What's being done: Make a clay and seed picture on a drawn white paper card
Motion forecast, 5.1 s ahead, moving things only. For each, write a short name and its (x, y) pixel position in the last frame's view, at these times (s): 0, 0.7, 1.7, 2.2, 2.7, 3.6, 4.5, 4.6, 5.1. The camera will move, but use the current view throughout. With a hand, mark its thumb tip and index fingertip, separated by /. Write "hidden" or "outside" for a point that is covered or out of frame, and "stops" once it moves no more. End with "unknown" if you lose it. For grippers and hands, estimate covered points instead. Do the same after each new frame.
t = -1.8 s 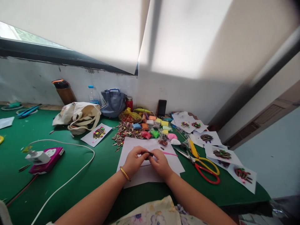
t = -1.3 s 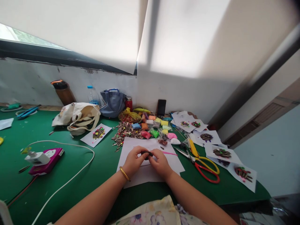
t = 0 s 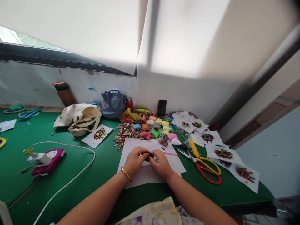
small plastic bag of dark clay: (184, 148) (184, 148) (184, 148) (184, 148) (184, 148) (184, 148) (166, 140) (165, 139) (162, 137)
right hand: (149, 157)/(148, 158) (150, 156)/(149, 156) (150, 156)/(148, 157) (149, 157)/(148, 156) (150, 157)/(148, 157) (150, 156)/(148, 157) (178, 144)/(176, 143) (172, 148)/(167, 145) (189, 158)/(189, 152)

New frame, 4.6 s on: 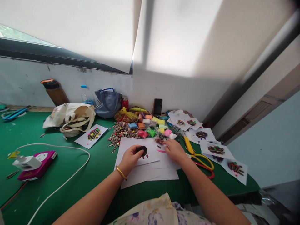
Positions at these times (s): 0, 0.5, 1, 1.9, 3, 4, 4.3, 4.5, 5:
flat dark clay disc: (142, 151) (143, 151) (143, 151) (143, 151) (145, 153) (142, 150) (138, 148) stops
scissors with red and yellow handles: (190, 156) (189, 157) (190, 156) (192, 160) (163, 165) (178, 157) (183, 156) stops
left hand: (145, 150)/(144, 148) (145, 151)/(145, 149) (144, 151)/(145, 148) (146, 151)/(145, 148) (147, 152)/(147, 152) (144, 148)/(143, 148) (140, 145)/(139, 145) stops
right hand: (168, 146)/(163, 143) (185, 156)/(184, 150) (187, 154)/(183, 151) (205, 172)/(196, 157) (163, 179)/(159, 165) (181, 165)/(179, 155) (190, 163)/(185, 153) (181, 156)/(178, 150) (153, 151)/(150, 146)

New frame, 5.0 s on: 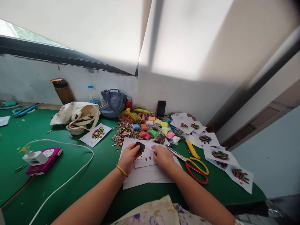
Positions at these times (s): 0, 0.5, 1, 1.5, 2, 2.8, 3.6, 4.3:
flat dark clay disc: (140, 148) (140, 147) (135, 146) (135, 145) (136, 146) (144, 151) (147, 151) (148, 154)
small dark clay sliver: (154, 151) (155, 152) (157, 151) (164, 143) (162, 143) hidden hidden hidden
left hand: (141, 146)/(141, 145) (142, 147)/(140, 145) (139, 145)/(136, 143) (139, 145)/(136, 143) (138, 144)/(136, 143) (146, 150)/(144, 147) (148, 152)/(147, 150) (148, 152)/(147, 152)
right hand: (155, 153)/(152, 147) (155, 154)/(153, 152) (157, 151)/(154, 150) (164, 146)/(163, 143) (164, 144)/(162, 143) (154, 148)/(151, 145) (150, 153)/(150, 152) (150, 153)/(149, 154)

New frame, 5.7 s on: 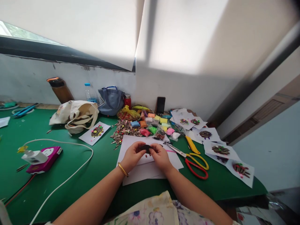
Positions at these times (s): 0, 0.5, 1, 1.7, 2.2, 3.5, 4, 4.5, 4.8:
left hand: (147, 151)/(145, 144) (142, 159)/(142, 147) (141, 161)/(143, 145) (143, 153)/(141, 145) (141, 149)/(140, 144) (140, 153)/(141, 146) (142, 161)/(142, 146) (142, 162)/(142, 146) (142, 161)/(144, 150)

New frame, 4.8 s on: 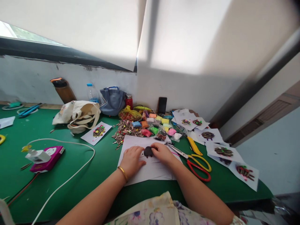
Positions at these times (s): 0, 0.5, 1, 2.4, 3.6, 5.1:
left hand: (144, 162)/(145, 151) (144, 162)/(150, 155) (144, 162)/(149, 156) (143, 162)/(151, 155) (144, 161)/(145, 149) (144, 161)/(145, 147)
right hand: (153, 150)/(149, 149) (153, 148)/(147, 147) (153, 149)/(148, 144) (158, 158)/(151, 153) (150, 160)/(145, 155) (157, 149)/(151, 140)

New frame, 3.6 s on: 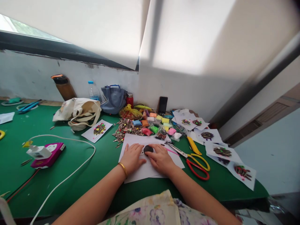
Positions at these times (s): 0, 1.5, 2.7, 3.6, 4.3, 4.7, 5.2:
left hand: (144, 159)/(145, 147) (144, 160)/(145, 145) (149, 147)/(146, 147) (149, 145)/(147, 146) (147, 144)/(147, 146) (145, 143)/(147, 143) (140, 150)/(143, 147)
right hand: (151, 158)/(146, 153) (157, 147)/(152, 138) (159, 151)/(153, 148) (157, 156)/(151, 147) (156, 154)/(150, 146) (157, 153)/(151, 148) (157, 156)/(151, 150)

